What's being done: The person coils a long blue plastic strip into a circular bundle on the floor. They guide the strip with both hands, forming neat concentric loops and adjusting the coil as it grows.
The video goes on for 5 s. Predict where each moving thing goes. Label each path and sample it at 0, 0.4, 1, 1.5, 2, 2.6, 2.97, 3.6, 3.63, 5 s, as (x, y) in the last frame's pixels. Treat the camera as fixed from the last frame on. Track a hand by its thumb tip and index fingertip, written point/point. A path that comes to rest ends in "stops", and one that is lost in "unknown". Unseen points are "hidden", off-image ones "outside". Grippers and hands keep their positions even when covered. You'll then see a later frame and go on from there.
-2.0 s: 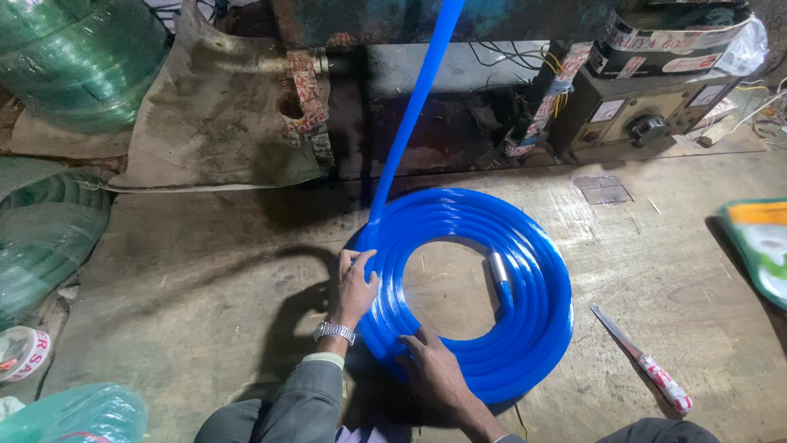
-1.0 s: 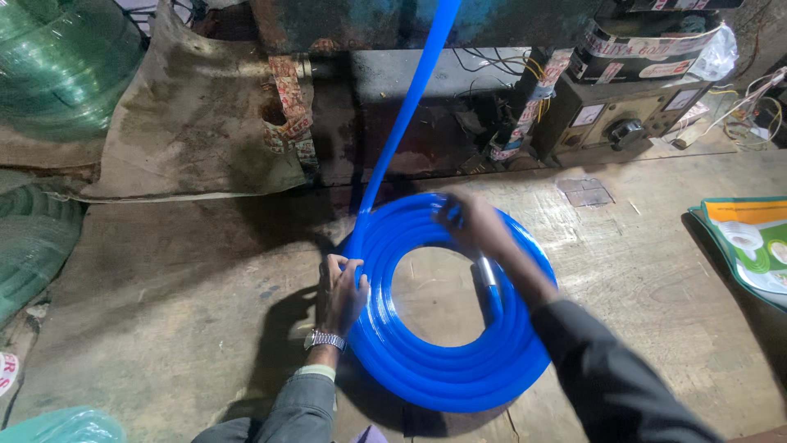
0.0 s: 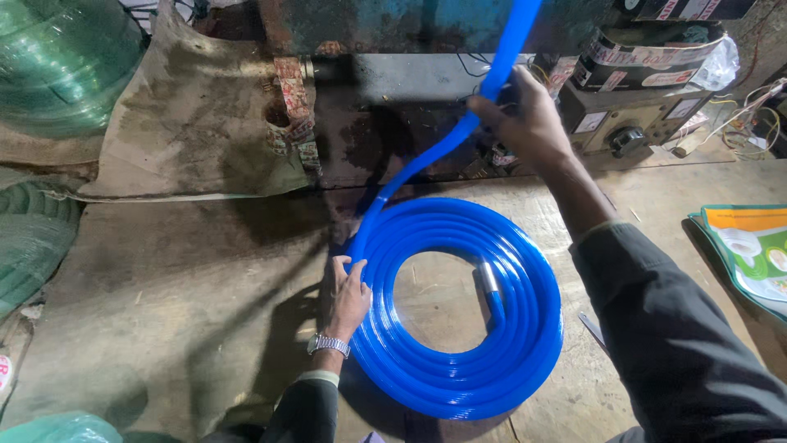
left hand: (360, 285)/(364, 262) (357, 285)/(364, 264) (360, 286)/(367, 266) (362, 287)/(368, 268) (364, 288)/(367, 267) (361, 285)/(365, 264) (338, 274)/(345, 253) (372, 300)/(365, 282) (372, 302)/(364, 283) (384, 247)/(385, 236)
right hand: (469, 102)/(484, 90) (546, 105)/(566, 93) (531, 156)/(547, 140) (525, 171)/(545, 160) (534, 178)/(552, 172) (517, 199)/(537, 190) (517, 207)/(537, 196) (544, 183)/(556, 163) (546, 185)/(558, 166) (536, 257)/(557, 247)

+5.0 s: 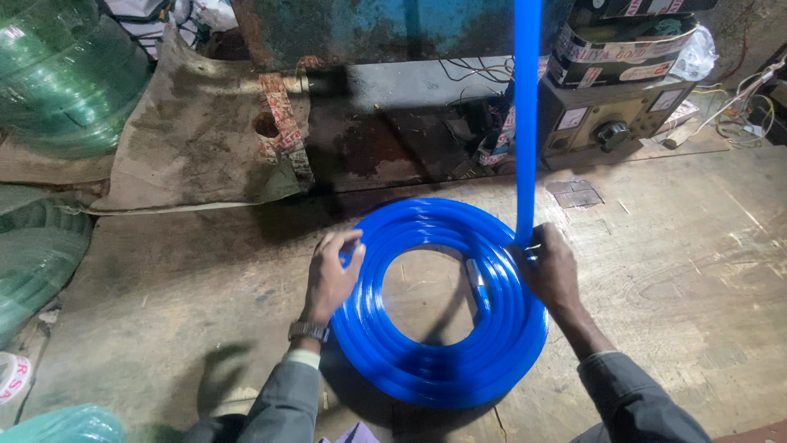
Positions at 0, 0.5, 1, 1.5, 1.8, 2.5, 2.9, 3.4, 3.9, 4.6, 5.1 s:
long blue plastic hose coil: (429, 224) (435, 225) (463, 223) (453, 226) (444, 226) (439, 227) (441, 224) (445, 225) (440, 226) stops
left hand: (360, 243)/(363, 233) (489, 88)/(456, 47) (485, 142)/(477, 110) (428, 191)/(450, 182) (472, 216)/(477, 226) (479, 246)/(481, 276) (484, 255)/(485, 279) (490, 275)/(490, 296) (479, 287)/(478, 309) (466, 301)/(465, 320) (455, 307)/(458, 322)
right hand: (511, 249)/(531, 238) (482, 270)/(500, 267) (491, 275)/(512, 261) (513, 271)/(521, 259) (523, 258)/(518, 266) (518, 272)/(529, 268) (520, 301)/(526, 288) (517, 305)/(522, 298) (522, 311)/(540, 297) (521, 316)/(535, 299) (518, 317)/(533, 298)

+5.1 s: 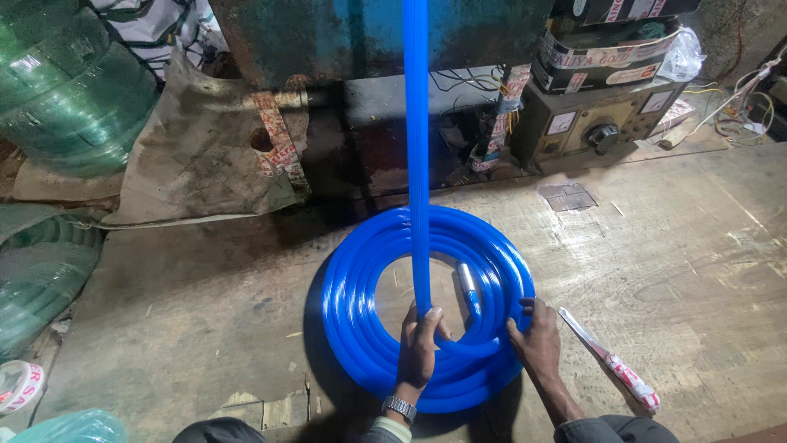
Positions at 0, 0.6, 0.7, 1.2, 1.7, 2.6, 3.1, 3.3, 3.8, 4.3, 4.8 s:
left hand: (435, 308)/(440, 323) (422, 313)/(431, 329) (420, 314)/(428, 331) (413, 266)/(387, 237) (365, 267)/(371, 266) (351, 287)/(362, 288) (357, 290)/(361, 296) (358, 292)/(363, 294) (356, 293)/(361, 301) (354, 296)/(356, 301) (351, 297)/(353, 296)
right hand: (507, 319)/(522, 300) (462, 375)/(450, 341) (475, 381)/(450, 344) (459, 364)/(455, 350) (472, 374)/(452, 350) (473, 380)/(458, 353) (478, 386)/(465, 359) (476, 384)/(464, 361) (443, 384)/(434, 360) (444, 383)/(437, 373) (454, 360)/(463, 362)

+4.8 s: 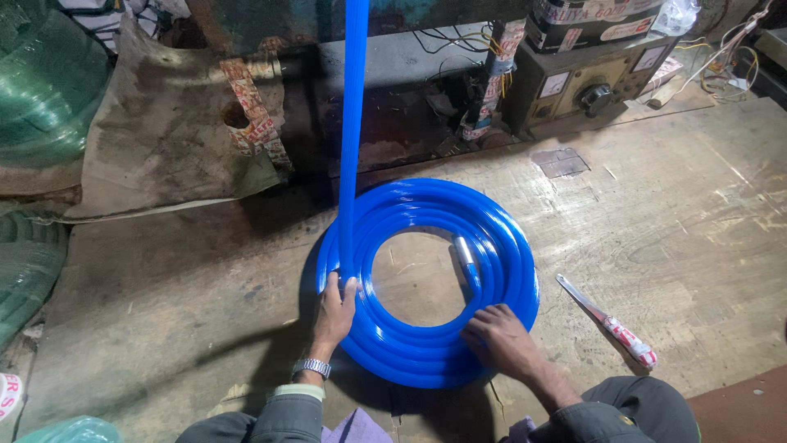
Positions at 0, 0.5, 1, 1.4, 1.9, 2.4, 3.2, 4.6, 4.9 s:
left hand: (351, 278)/(351, 277) (352, 276)/(328, 264) (355, 284)/(338, 267) (352, 283)/(339, 267) (353, 283)/(337, 260) (350, 284)/(339, 265) (348, 283)/(349, 256) (350, 274)/(351, 260) (349, 277)/(352, 262)
right hand: (461, 335)/(470, 337) (438, 356)/(434, 347) (453, 334)/(471, 339) (443, 346)/(453, 345) (388, 351)/(386, 329) (393, 349)/(385, 333) (370, 90)/(390, 39) (463, 143)/(478, 122) (464, 150)/(485, 135)

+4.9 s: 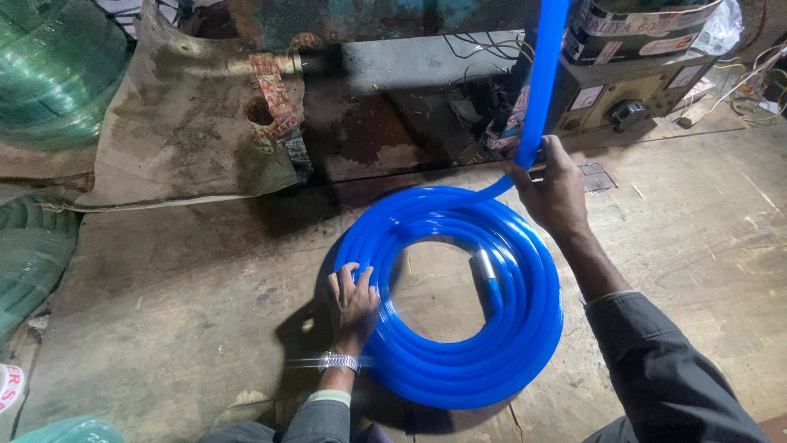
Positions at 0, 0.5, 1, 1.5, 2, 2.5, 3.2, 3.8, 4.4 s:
long blue plastic hose coil: (440, 214) (442, 215) (439, 214) (439, 215) (440, 215) (440, 214) (445, 216) (452, 218) (456, 218)
left hand: (369, 286)/(372, 271) (369, 289)/(372, 270) (371, 289)/(372, 272) (369, 291)/(368, 270) (348, 276)/(356, 256) (377, 299)/(372, 275) (377, 310)/(370, 275) (383, 285)/(389, 271) (476, 153)/(470, 131)
right hand: (504, 164)/(528, 149) (491, 181)/(519, 168) (492, 190)/(518, 179) (498, 198)/(522, 186) (510, 193)/(520, 174) (538, 189)/(552, 170) (533, 215)/(554, 204) (533, 244)/(552, 229) (515, 282)/(530, 263)

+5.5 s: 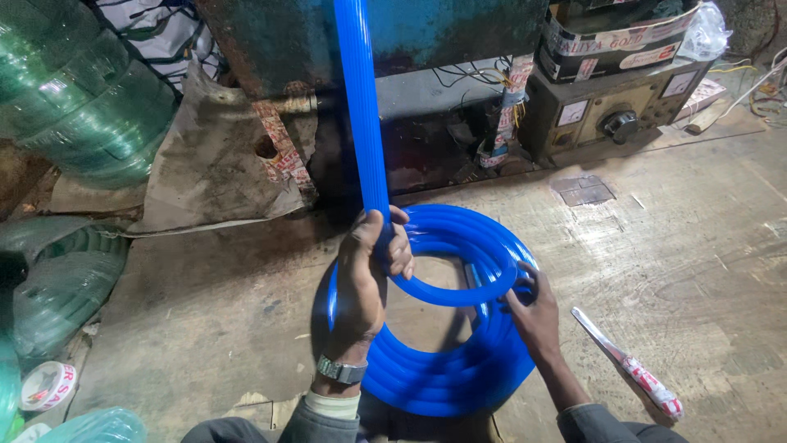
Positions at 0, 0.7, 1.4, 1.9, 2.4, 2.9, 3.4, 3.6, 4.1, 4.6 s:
left hand: (376, 211)/(406, 217) (413, 250)/(404, 291) (417, 275)/(409, 307) (421, 287)/(414, 317) (406, 292)/(416, 324) (401, 298)/(411, 328) (401, 306)/(410, 333) (398, 307)/(408, 338) (395, 315)/(405, 343) (377, 315)/(392, 335)
right hand: (501, 290)/(514, 260) (497, 285)/(510, 278) (501, 284)/(516, 281) (504, 288)/(520, 279) (501, 294)/(513, 278) (505, 295)/(515, 280) (491, 300)/(498, 287) (451, 350)/(450, 332) (456, 367)/(447, 353) (458, 359)/(451, 347)

